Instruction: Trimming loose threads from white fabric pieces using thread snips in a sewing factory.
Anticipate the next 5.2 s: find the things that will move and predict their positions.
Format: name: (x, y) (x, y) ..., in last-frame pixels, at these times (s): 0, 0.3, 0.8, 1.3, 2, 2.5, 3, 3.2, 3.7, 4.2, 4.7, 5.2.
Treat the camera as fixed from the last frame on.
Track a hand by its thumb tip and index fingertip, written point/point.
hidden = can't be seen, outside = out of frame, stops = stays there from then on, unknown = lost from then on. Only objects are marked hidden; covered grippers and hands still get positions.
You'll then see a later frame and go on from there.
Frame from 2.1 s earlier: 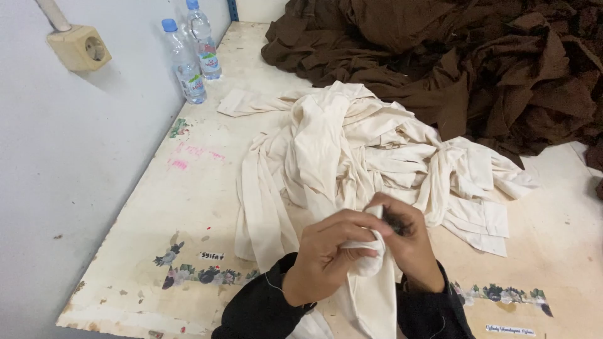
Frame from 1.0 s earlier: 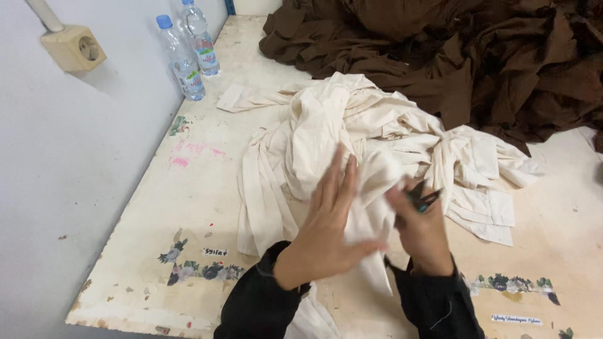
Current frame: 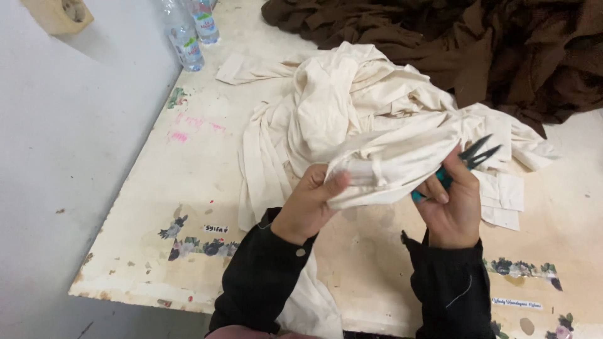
black and teal thread snips: (457, 168) (443, 172) (475, 192) (496, 236) (424, 183) (420, 186) (408, 186) (418, 184) (417, 186) (389, 206) (442, 174) (454, 194)
white long-sleeved garment: (353, 151) (352, 144) (342, 141) (355, 139) (351, 144) (350, 148) (352, 147) (352, 147) (354, 149) (343, 143) (356, 143) (350, 142)
left hand: (356, 168)/(359, 183) (374, 196)/(374, 157) (373, 191)/(356, 148) (372, 191)/(348, 135) (364, 199)/(345, 142) (363, 202)/(346, 144) (368, 203)/(347, 144) (367, 206)/(346, 145) (364, 205)/(347, 144) (365, 210)/(344, 142) (367, 201)/(372, 159) (325, 142)/(315, 149)
right hand: (452, 144)/(431, 136) (421, 162)/(412, 135) (433, 158)/(442, 158) (459, 225)/(462, 223) (404, 184)/(426, 170) (405, 189)/(420, 175) (393, 186)/(406, 178) (409, 183)/(425, 180) (415, 187)/(427, 183) (371, 215)/(379, 196) (409, 173)/(409, 165) (411, 171)/(412, 164)

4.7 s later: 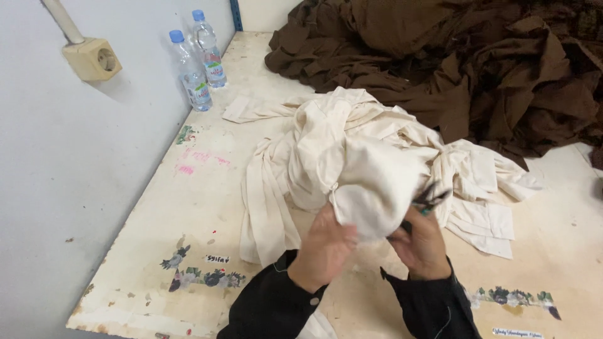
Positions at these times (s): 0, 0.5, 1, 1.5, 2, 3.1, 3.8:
black and teal thread snips: (426, 202) (436, 218) (418, 229) (398, 240) (417, 230) (422, 223) (402, 232)
white long-sleeved garment: (349, 174) (344, 174) (337, 173) (327, 176) (329, 179) (336, 177) (338, 182)
left hand: (360, 224)/(363, 187) (322, 174)/(313, 181) (361, 227)/(363, 197) (368, 225)/(368, 224) (373, 229)/(371, 223) (366, 228)/(369, 222) (366, 226)/(374, 224)
right hand: (397, 201)/(397, 194) (398, 199)/(399, 193) (371, 180)/(371, 164) (378, 208)/(370, 206) (388, 224)/(390, 212) (409, 223)/(415, 213) (403, 235)/(409, 225)

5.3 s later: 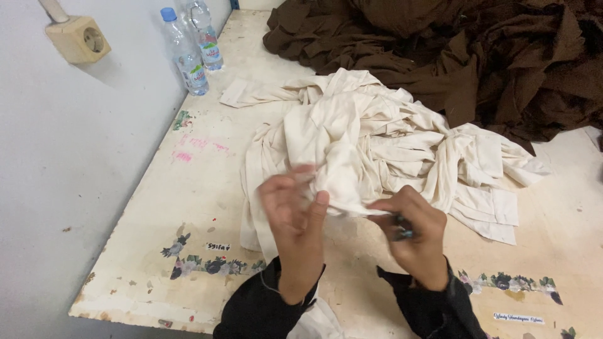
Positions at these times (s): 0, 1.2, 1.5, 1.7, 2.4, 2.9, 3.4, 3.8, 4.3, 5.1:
black and teal thread snips: (403, 226) (417, 224) (459, 191) (458, 188) (423, 210) (445, 187) (476, 180) (438, 213) (414, 227) (414, 221)
white long-sleeved garment: (330, 169) (333, 172) (336, 169) (336, 180) (340, 170) (345, 181) (349, 164) (336, 170) (337, 167) (330, 158)
left hand: (326, 195)/(301, 180) (360, 214)/(363, 210) (316, 183)/(314, 174) (317, 197)/(313, 213) (344, 195)/(361, 206) (384, 235)/(358, 257) (342, 175)/(337, 175) (347, 210)/(350, 217) (371, 215)/(377, 205) (372, 208)/(373, 191)
right hand: (384, 213)/(369, 208) (384, 220)/(388, 202) (435, 179)/(428, 188) (440, 179)/(430, 194) (386, 214)/(389, 188) (414, 161)/(432, 188) (446, 151)/(451, 165) (395, 192)/(407, 194) (381, 211)/(383, 203) (373, 214)/(378, 211)

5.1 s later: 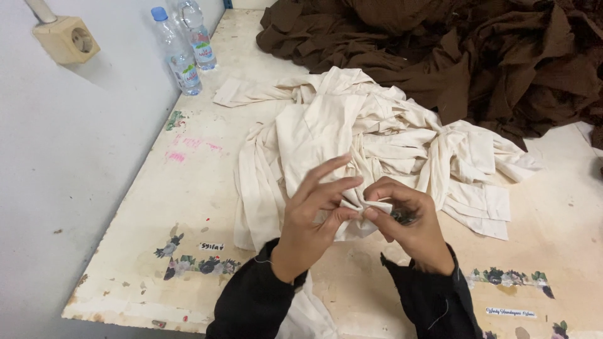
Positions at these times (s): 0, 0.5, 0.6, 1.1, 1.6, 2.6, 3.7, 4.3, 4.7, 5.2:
black and teal thread snips: (403, 217) (403, 225) (401, 225) (414, 199) (460, 192) (470, 290) (494, 191) (404, 193) (279, 287) (400, 193)
white long-sleeved garment: (318, 155) (320, 163) (322, 164) (324, 166) (328, 169) (324, 171) (319, 170) (243, 147) (259, 186) (294, 194)
left hand: (360, 204)/(360, 186) (360, 205)/(355, 203) (360, 202)/(354, 202) (360, 194)/(356, 196) (344, 193)/(335, 198) (332, 207)/(335, 210) (298, 186)/(301, 193) (138, 199)/(140, 172) (158, 201)/(127, 192) (297, 229)/(281, 226)
right hand: (363, 210)/(367, 207) (365, 212)/(363, 209) (365, 209)/(363, 205) (386, 176)/(387, 173) (436, 171)/(424, 187) (407, 268)/(394, 272) (463, 162)/(491, 165) (369, 182)/(373, 157) (284, 284)/(267, 260) (365, 185)/(364, 154)

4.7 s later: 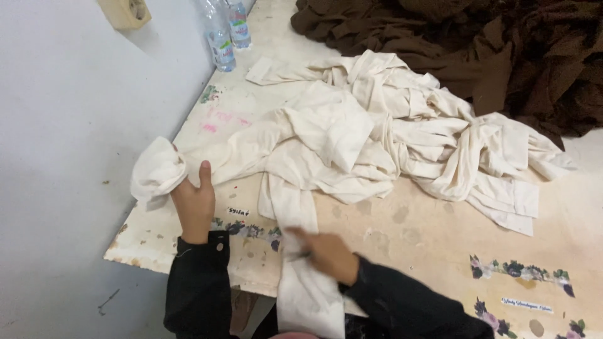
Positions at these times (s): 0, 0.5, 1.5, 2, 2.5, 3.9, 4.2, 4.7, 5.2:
black and teal thread snips: (301, 253) (435, 168) (458, 163) (480, 155) (460, 172) (427, 182) (461, 169) (443, 202) (530, 246)
white long-sleeved garment: (292, 155) (328, 162) (347, 140) (357, 136) (343, 141) (329, 145) (338, 138) (341, 141) (347, 138)
left hand: (203, 156)/(176, 146) (330, 192)/(312, 192) (407, 172)/(385, 156) (368, 143)/(346, 120) (365, 143)/(388, 149) (370, 173)/(345, 138) (359, 153)/(328, 110) (397, 182)/(362, 133) (376, 164)/(336, 118)
right hand: (306, 251)/(292, 227) (401, 158)/(402, 129) (422, 144)/(413, 145) (442, 137)/(445, 119) (418, 159)/(423, 137) (395, 167)/(400, 157) (429, 145)/(433, 134) (419, 170)/(423, 160) (510, 258)/(485, 267)

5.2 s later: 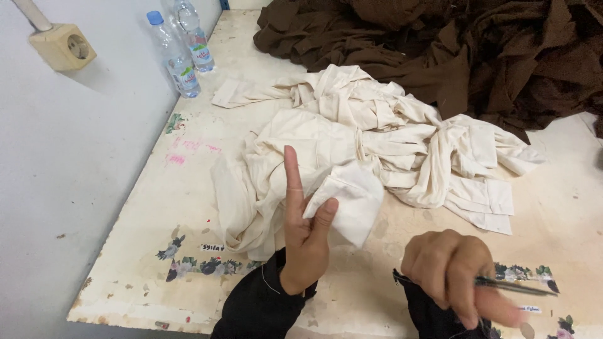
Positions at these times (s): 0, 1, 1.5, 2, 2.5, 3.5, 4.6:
black and teal thread snips: (495, 283) (417, 216) (392, 217) (401, 214) (417, 215) (486, 257) (411, 206)
left hand: (334, 199)/(288, 153) (336, 211)/(352, 189) (345, 221)/(359, 202) (352, 224)/(369, 207) (353, 225)/(371, 207) (336, 206)/(339, 174) (362, 214)/(363, 183)
right hand: (475, 301)/(453, 307) (408, 244)/(406, 195) (385, 220)/(395, 205) (393, 219)/(399, 201) (407, 213)/(412, 205) (448, 250)/(432, 256) (382, 189)/(382, 197)

